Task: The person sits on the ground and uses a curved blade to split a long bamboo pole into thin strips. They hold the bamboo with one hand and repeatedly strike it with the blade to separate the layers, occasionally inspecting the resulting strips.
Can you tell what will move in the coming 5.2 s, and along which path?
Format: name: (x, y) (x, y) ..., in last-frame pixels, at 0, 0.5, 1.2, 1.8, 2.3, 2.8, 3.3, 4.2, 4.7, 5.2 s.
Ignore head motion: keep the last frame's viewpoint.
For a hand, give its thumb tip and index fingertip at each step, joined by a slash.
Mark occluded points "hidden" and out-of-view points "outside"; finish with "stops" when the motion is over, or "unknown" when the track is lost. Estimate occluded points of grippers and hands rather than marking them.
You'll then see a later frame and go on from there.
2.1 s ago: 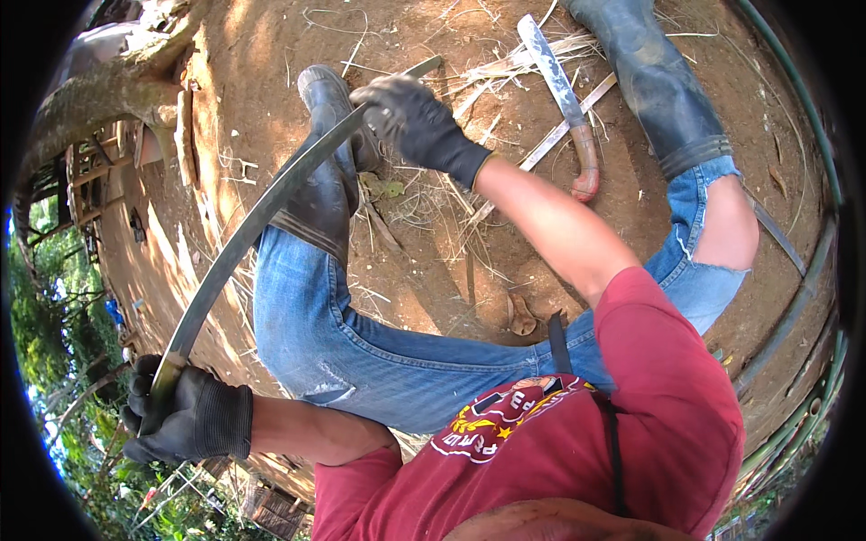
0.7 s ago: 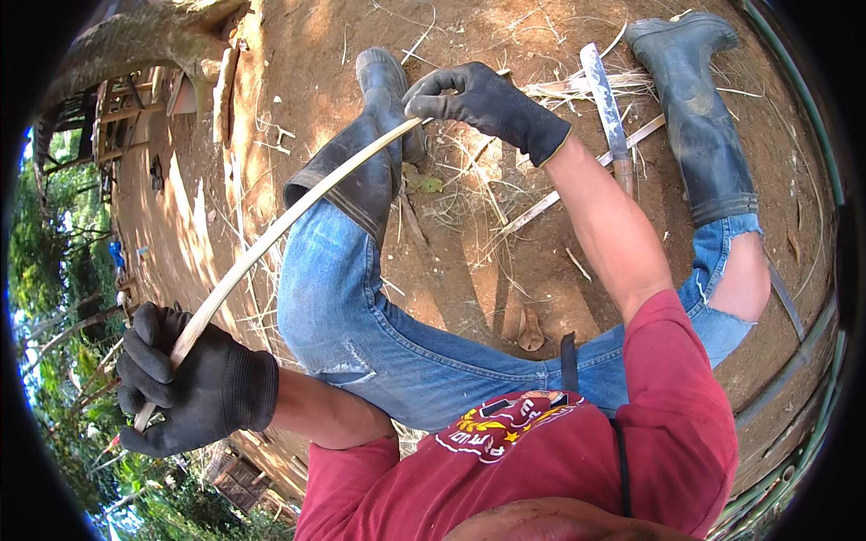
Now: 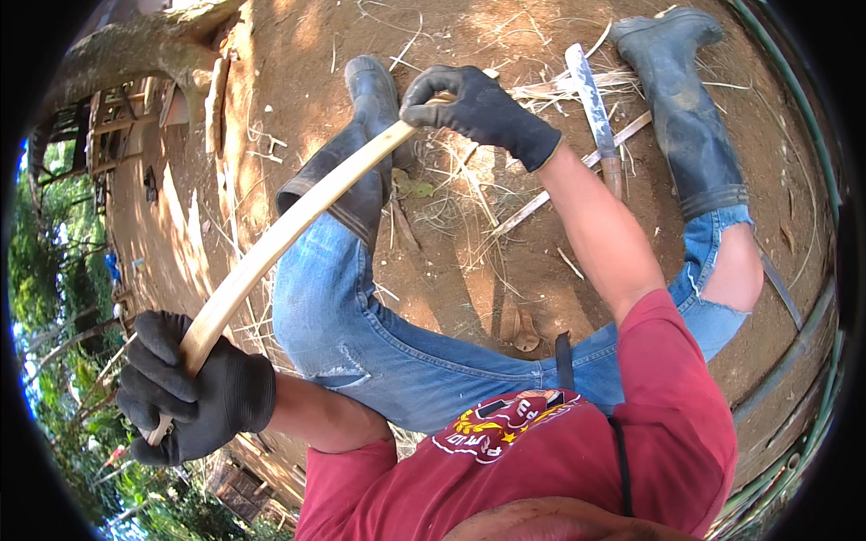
shaved bamboo strip with green back: (286, 231) (315, 232) (304, 276) (370, 293) (291, 346) (261, 326) (258, 452) (97, 166) (46, 353) hidden
left hand: (130, 443)/(160, 432) (126, 443)/(149, 434) (148, 512)/(172, 509) (145, 495)/(169, 501) (152, 504)/(170, 503) (142, 516)/(165, 520) unknown
right hand: (407, 116)/(408, 112) (444, 135)/(437, 121) (511, 87)/(492, 96) (635, 87)/(623, 77) (576, 79)/(545, 87) (550, 88)/(560, 66) (306, 390)/(284, 327) (426, 314)/(411, 243) (408, 333)/(363, 293) (478, 386)/(445, 431)

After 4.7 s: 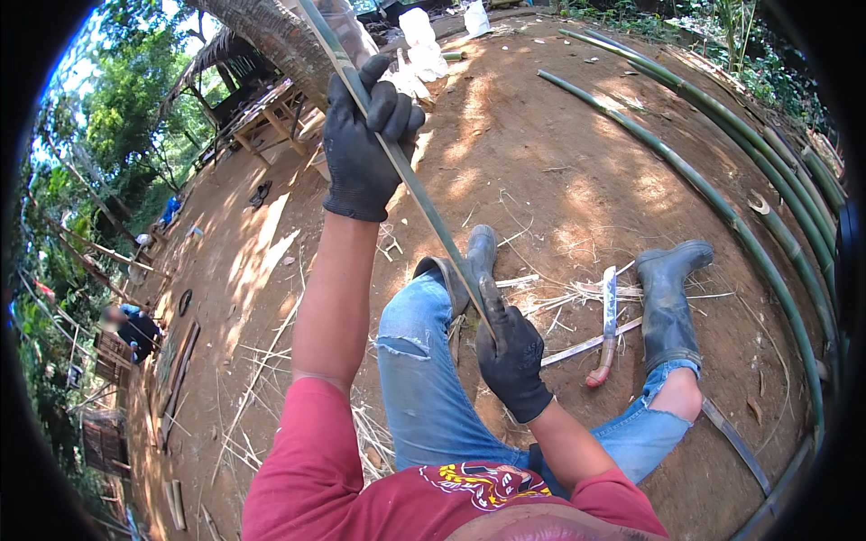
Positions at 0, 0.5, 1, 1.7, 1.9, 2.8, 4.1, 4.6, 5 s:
shaved bamboo strip with green back: (403, 169) (438, 163) (515, 154) (495, 179) (527, 182) (511, 206) (465, 218) (359, 173) (423, 193)
left hand: (343, 77)/(390, 60) (370, 61)/(431, 47) (539, 167)/(535, 155) outside outside (497, 109)/(511, 128) (460, 162)/(489, 182) (277, 93)/(297, 98) (354, 120)/(374, 124)
right hand: (481, 330)/(486, 287) (524, 322)/(482, 374) (560, 303)/(490, 321) (550, 301)/(500, 332) (559, 289)/(506, 321) (530, 289)/(517, 299) (502, 300)/(508, 302) (547, 283)/(570, 264) (509, 299)/(528, 272)

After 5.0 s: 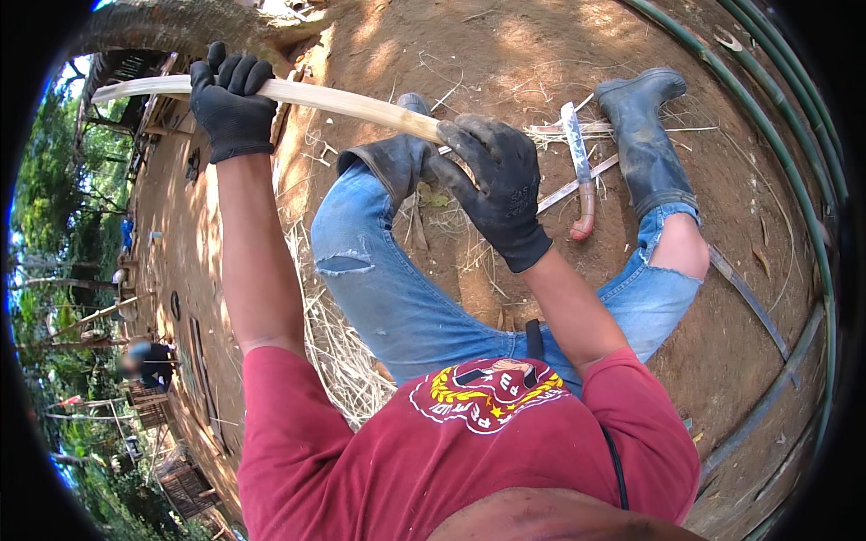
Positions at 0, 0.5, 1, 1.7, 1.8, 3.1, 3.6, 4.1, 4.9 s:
shaved bamboo strip with green back: (287, 91) (309, 104) (311, 102) (291, 94) (291, 94) (339, 122) (345, 126) (359, 129) (294, 68)
left hand: (195, 59)/(216, 50) (176, 71)/(195, 62) (173, 76)/(195, 66) (170, 60)/(199, 47) (171, 59)/(200, 46) (262, 66)/(339, 31) (264, 65)/(337, 30) (273, 58)/(359, 21) (254, 64)/(342, 18)
right hand: (437, 169)/(451, 129) (567, 97)/(553, 103) (465, 153)/(473, 136) (462, 150)/(470, 135) (463, 149)/(472, 135) (429, 176)/(426, 164) (459, 146)/(456, 131) (483, 127)/(478, 132) (413, 201)/(423, 208)

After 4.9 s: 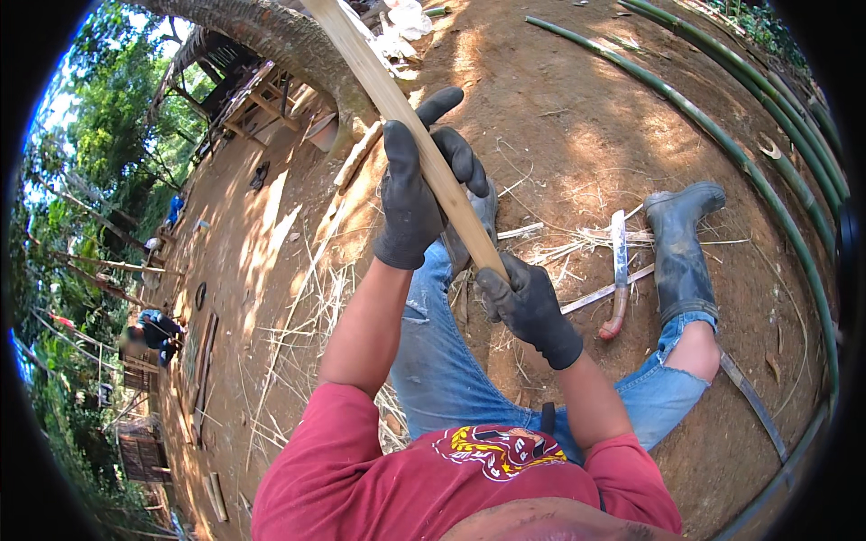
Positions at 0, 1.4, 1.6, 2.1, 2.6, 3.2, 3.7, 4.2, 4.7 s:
shaved bamboo strip with green back: (413, 135) (414, 115) (442, 120) (436, 119) (434, 113) (401, 94) (386, 102) (377, 88) (405, 78)
left hand: (391, 124)/(462, 108) (309, 50)/(330, 59) (319, 58)/(349, 64) (358, 72)/(377, 85) (407, 104)/(418, 113) (247, 31)/(291, 21) (198, 10)/(221, 15) outside (245, 1)/outside
right hand: (478, 274)/(481, 282) (485, 274)/(492, 275) (491, 271)/(490, 274) (497, 268)/(505, 264) (496, 266)/(510, 264) (493, 270)/(507, 267) (488, 275)/(501, 272) stops

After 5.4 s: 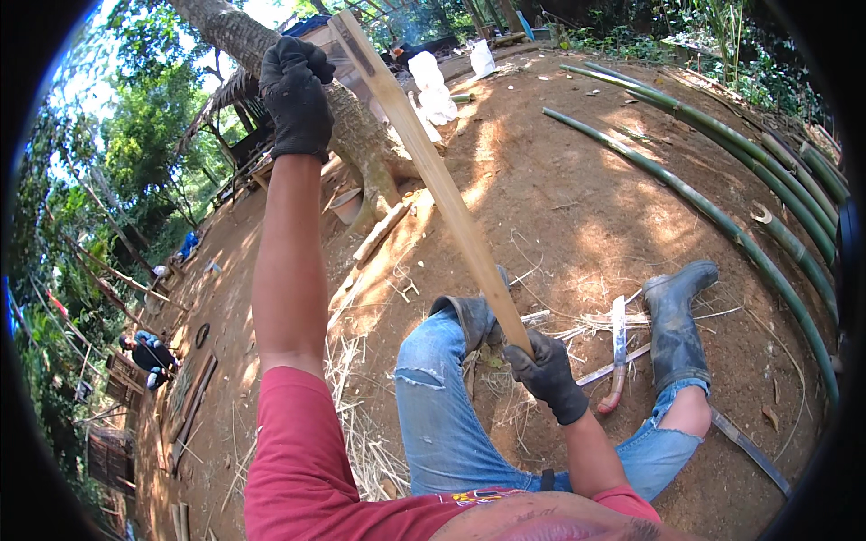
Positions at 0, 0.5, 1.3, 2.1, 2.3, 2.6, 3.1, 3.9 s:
shaved bamboo strip with green back: (441, 184) (433, 185) (445, 195) (485, 223) (501, 200) (422, 223) (373, 272) (457, 294)
left hand: (289, 39)/(315, 45) (306, 31)/(329, 37) (337, 53)/(361, 56) (457, 171)/(468, 171) (521, 302)/(517, 286) (440, 304)/(438, 276) (376, 274)/(403, 267) (414, 273)/(435, 254)
right hand: (504, 353)/(511, 350) (503, 354)/(509, 353) (520, 333)/(541, 300) (523, 331)/(538, 302) (518, 339)/(525, 316) (489, 352)/(495, 330) (587, 349)/(612, 328) (607, 360)/(615, 363)

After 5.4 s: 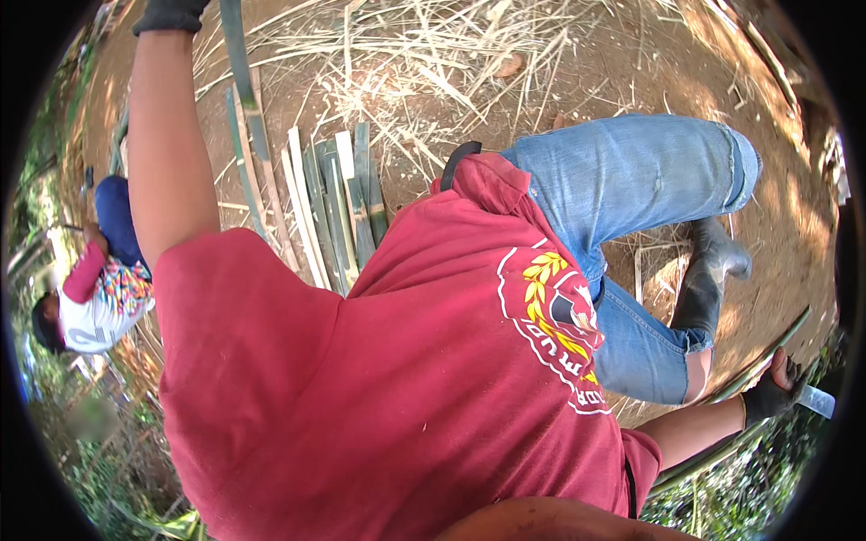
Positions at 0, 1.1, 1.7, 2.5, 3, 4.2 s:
machete with curved wooden handle: (804, 392) (797, 119) (814, 167) (826, 225) (820, 367) (745, 520)
green bamboo strip: (244, 169) (252, 186) (255, 187) (157, 121) hidden (757, 417)
right hand: (787, 353)/(798, 355) (791, 112)/(795, 127) (803, 185)/(791, 176) (810, 213)/(809, 217) (809, 337)/(807, 328) (754, 484)/(759, 471)

